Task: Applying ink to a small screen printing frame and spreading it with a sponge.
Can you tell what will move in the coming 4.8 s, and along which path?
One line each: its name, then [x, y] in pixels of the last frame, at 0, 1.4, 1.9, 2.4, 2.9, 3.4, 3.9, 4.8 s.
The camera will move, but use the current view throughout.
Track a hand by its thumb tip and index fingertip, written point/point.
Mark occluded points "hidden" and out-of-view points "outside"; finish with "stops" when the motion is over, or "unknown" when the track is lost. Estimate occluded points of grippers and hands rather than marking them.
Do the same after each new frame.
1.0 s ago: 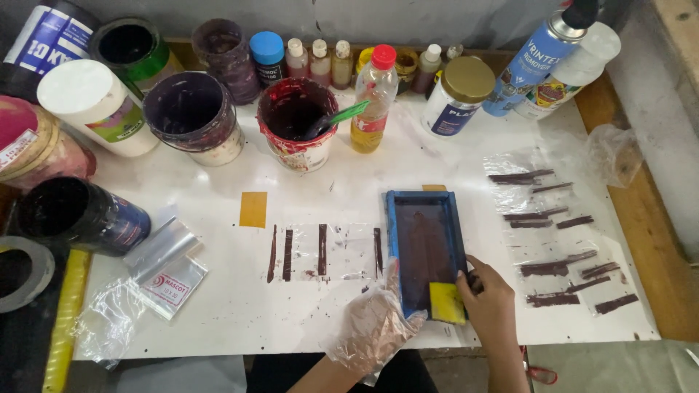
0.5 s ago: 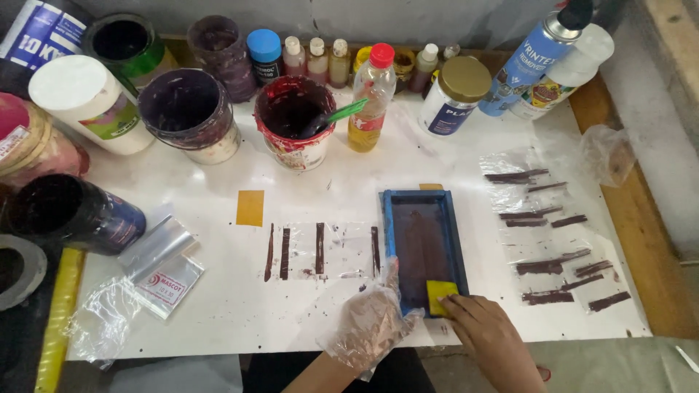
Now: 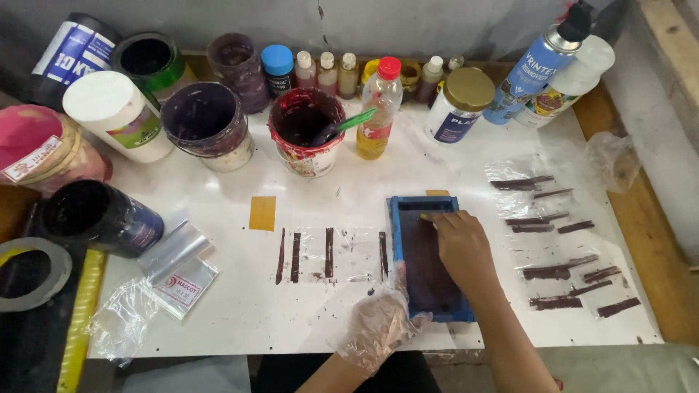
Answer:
blue screen printing frame: [430, 258] [430, 256] [429, 257] [433, 257] [430, 257] [436, 253] [514, 230] [445, 252]
yellow sponge squeegee: [428, 218] [440, 285] [435, 278] [449, 297] [448, 300] [455, 299] [527, 292] [455, 304]
left hand: [431, 315]/[402, 263] [438, 303]/[437, 284] [433, 314]/[403, 261] [430, 317]/[403, 261] [436, 322]/[398, 262] [441, 321]/[410, 275] [440, 322]/[399, 270] [384, 319]/[373, 280]
right hand: [441, 227]/[433, 220] [461, 313]/[443, 290] [456, 298]/[442, 279] [464, 320]/[454, 298] [469, 290]/[476, 276] [467, 283]/[477, 267] [534, 276]/[544, 265] [476, 293]/[482, 280]

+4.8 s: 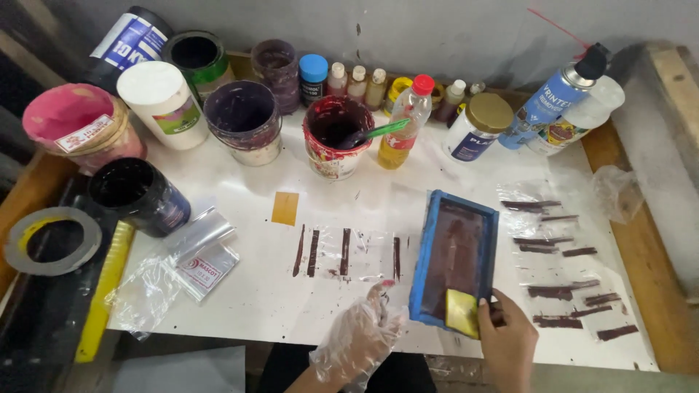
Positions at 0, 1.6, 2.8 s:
blue screen printing frame: [455, 262] [266, 254] [257, 261]
yellow sponge squeegee: [462, 312] [270, 302] [260, 305]
pack of clear plastic bags: [203, 254] [203, 254] [181, 259]
left hand: [397, 317]/[388, 280] [206, 275]/[218, 286] [226, 297]/[212, 265]
right hand: [483, 303]/[489, 293] [284, 289]/[300, 274] [290, 296]/[302, 280]

